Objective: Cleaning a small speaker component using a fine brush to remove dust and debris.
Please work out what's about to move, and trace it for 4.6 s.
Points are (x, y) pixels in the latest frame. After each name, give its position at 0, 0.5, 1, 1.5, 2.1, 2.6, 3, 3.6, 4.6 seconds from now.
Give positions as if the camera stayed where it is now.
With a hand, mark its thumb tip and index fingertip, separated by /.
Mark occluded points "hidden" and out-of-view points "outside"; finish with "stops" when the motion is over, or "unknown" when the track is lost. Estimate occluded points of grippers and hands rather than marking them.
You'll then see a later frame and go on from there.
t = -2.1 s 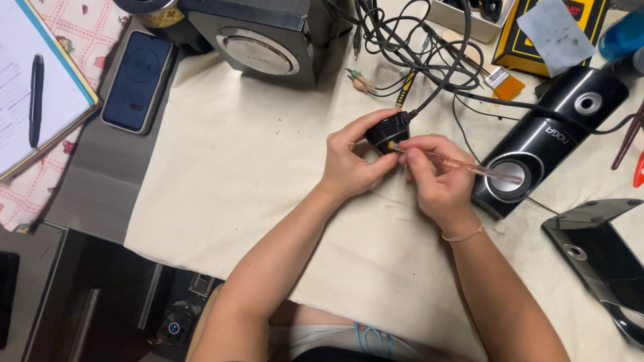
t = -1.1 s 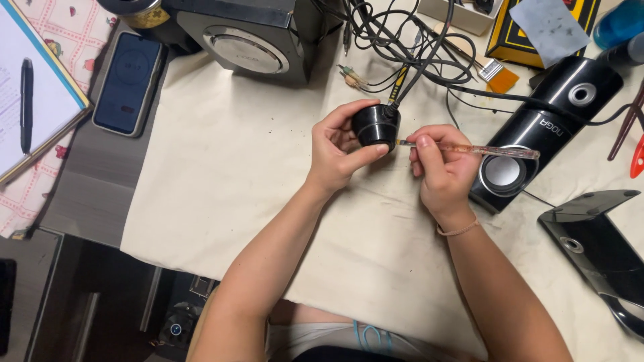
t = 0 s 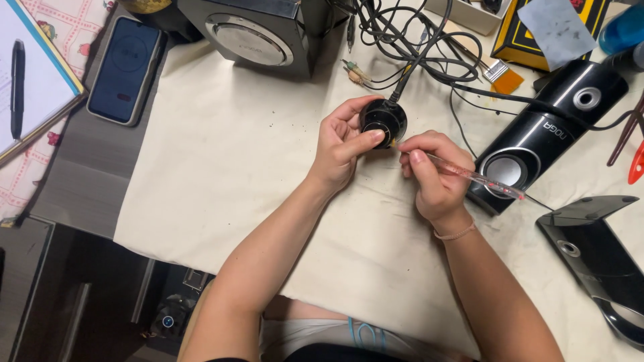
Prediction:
round black wired speaker volume control: (383, 123) (385, 127) (386, 128) (389, 129) (391, 132) (396, 155) (402, 162) (385, 128) (387, 127)
fine brush with clear pink handle: (458, 171) (453, 175) (449, 176) (465, 165) (464, 165) (463, 173) (493, 177) (455, 182) (452, 176)
left hand: (383, 133)/(378, 98) (381, 130)/(384, 103) (382, 130)/(384, 105) (387, 134)/(388, 106) (388, 135)/(388, 111) (401, 165)/(404, 146) (394, 177)/(406, 149) (374, 135)/(384, 120) (378, 133)/(382, 123)
right hand: (414, 148)/(403, 148) (412, 148)/(409, 145) (401, 158)/(397, 160) (414, 151)/(408, 152) (424, 142)/(418, 138) (424, 144)/(430, 139) (439, 149)/(445, 154) (412, 153)/(413, 154) (410, 149)/(411, 149)

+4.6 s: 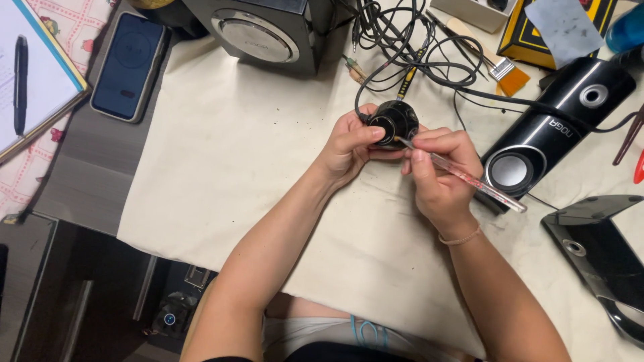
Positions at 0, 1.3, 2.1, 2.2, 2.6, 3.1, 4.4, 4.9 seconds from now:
round black wired speaker volume control: (393, 125) (431, 179) (381, 162) (382, 164) (382, 167) (376, 151) (371, 145) (372, 145)
fine brush with clear pink handle: (460, 174) (523, 191) (466, 171) (470, 165) (481, 168) (475, 179) (435, 194) (452, 183)
left hand: (385, 131)/(388, 121) (417, 176)/(440, 166) (370, 166)/(401, 152) (382, 168)/(402, 154) (385, 163)/(404, 159) (367, 129)/(401, 151) (371, 130)/(398, 144) (369, 128)/(398, 146)
right hand: (417, 147)/(419, 147) (516, 158)/(510, 154) (419, 162)/(408, 170) (421, 158)/(409, 168) (435, 153)/(420, 163) (425, 151)/(423, 154) (388, 164)/(377, 159) (410, 149)/(400, 149)

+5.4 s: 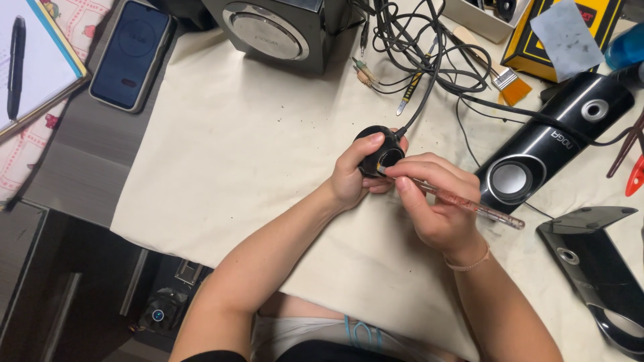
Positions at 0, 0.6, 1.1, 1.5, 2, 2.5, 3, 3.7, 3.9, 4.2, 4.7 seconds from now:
round black wired speaker volume control: (379, 151) (381, 154) (381, 156) (380, 155) (377, 154) (375, 150) (374, 148) (385, 158) (385, 158) (392, 163) (390, 169)
fine brush with clear pink handle: (451, 197) (457, 200) (461, 198) (465, 193) (465, 189) (468, 187) (451, 188) (474, 187) (476, 178) (471, 175) (479, 172)
left hand: (382, 136)/(405, 148) (388, 141)/(404, 148) (388, 143)/(405, 149) (389, 141)/(406, 154) (380, 139)/(404, 156) (376, 133)/(401, 153) (377, 133)/(399, 146) (393, 141)/(407, 153) (390, 142)/(406, 154) (385, 135)/(391, 163) (391, 146)/(392, 169)
right hand: (398, 172)/(387, 173) (400, 172)/(391, 178) (411, 164)/(403, 167) (414, 157)/(408, 162) (412, 153)/(410, 154) (415, 154)/(408, 163) (395, 168)/(390, 173) (409, 159)/(404, 166) (411, 160)/(405, 169) (412, 163)/(402, 176) (424, 158)/(410, 171)

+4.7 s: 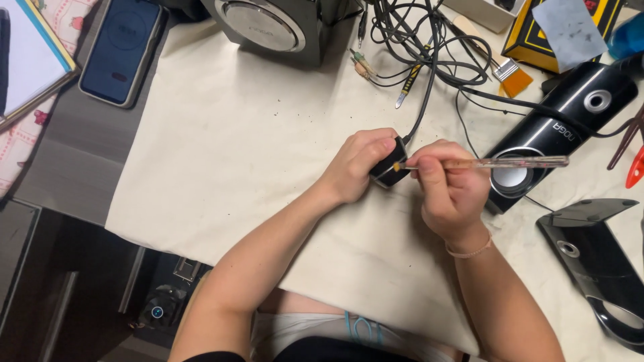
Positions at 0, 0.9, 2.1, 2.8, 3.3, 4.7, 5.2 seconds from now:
round black wired speaker volume control: (389, 162) (384, 162) (375, 159) (376, 160) (383, 164) (383, 148) (380, 144)
fine brush with clear pink handle: (481, 164) (470, 165) (490, 154) (479, 160) (490, 151) (466, 162) (437, 172)
left hand: (391, 139)/(392, 162) (389, 141)/(405, 162) (369, 137)/(401, 162) (374, 141)/(402, 160) (387, 144)/(403, 162) (383, 127)/(388, 146) (372, 120)/(381, 146)
right hand: (425, 151)/(411, 164) (414, 156)/(400, 170) (440, 146)/(422, 159) (426, 153)/(410, 170) (437, 138)/(419, 154) (444, 140)/(434, 139) (388, 158)/(420, 152)

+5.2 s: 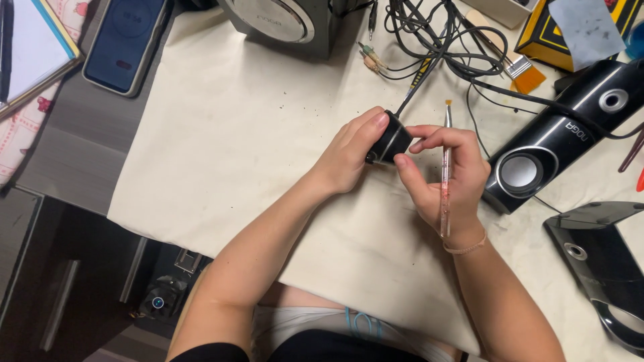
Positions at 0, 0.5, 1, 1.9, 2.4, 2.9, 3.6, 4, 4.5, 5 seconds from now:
round black wired speaker volume control: (388, 139) (389, 144) (386, 147) (386, 143) (390, 143) (413, 133) (377, 151) (376, 145) stops
fine brush with clear pink handle: (446, 169) (485, 179) (478, 176) (470, 185) (480, 171) (499, 166) (452, 182) (454, 197) (447, 203) (423, 221)
left hand: (381, 114)/(388, 141) (398, 124)/(397, 144) (394, 125)/(396, 143) (394, 118)/(394, 144) (392, 117)/(392, 137) (394, 152)/(413, 110) (369, 162)/(393, 133) (372, 152)/(392, 133) (375, 139)/(392, 132) (373, 139)/(391, 131)
right hand: (396, 153)/(429, 148) (443, 154)/(417, 148) (431, 154)/(410, 160) (418, 165)/(405, 167) (435, 144)/(420, 147) (430, 141)/(453, 129) (414, 159)/(407, 143) (405, 171)/(397, 163) (402, 171)/(398, 167) (386, 184)/(385, 178)

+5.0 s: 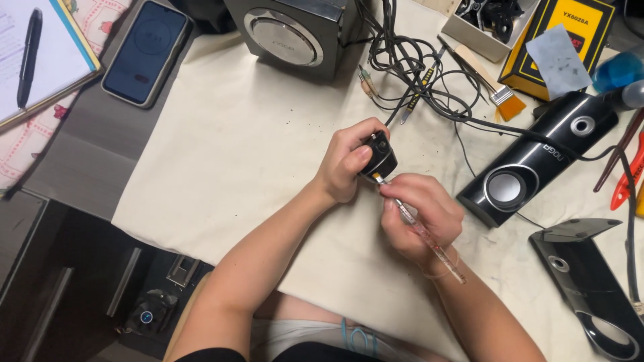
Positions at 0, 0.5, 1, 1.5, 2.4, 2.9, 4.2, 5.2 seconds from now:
round black wired speaker volume control: (376, 156) (378, 155) (380, 152) (379, 144) (382, 157) (379, 160) (379, 166) (381, 134)
fine brush with clear pink handle: (420, 228) (432, 221) (413, 225) (399, 223) (417, 225) (435, 215) (454, 205) (430, 203)
left hand: (374, 152)/(390, 147) (376, 150)/(393, 149) (375, 141)/(388, 140) (360, 121)/(395, 140) (360, 127)/(401, 140) (367, 140)/(406, 147) (373, 146)/(408, 153) (378, 149)/(367, 85)
right hand: (386, 194)/(385, 188) (400, 184)/(399, 179) (390, 191)/(384, 184) (385, 187)/(374, 186) (390, 189)/(383, 189) (404, 181)/(397, 180) (415, 174)/(414, 170) (383, 186)/(404, 158)

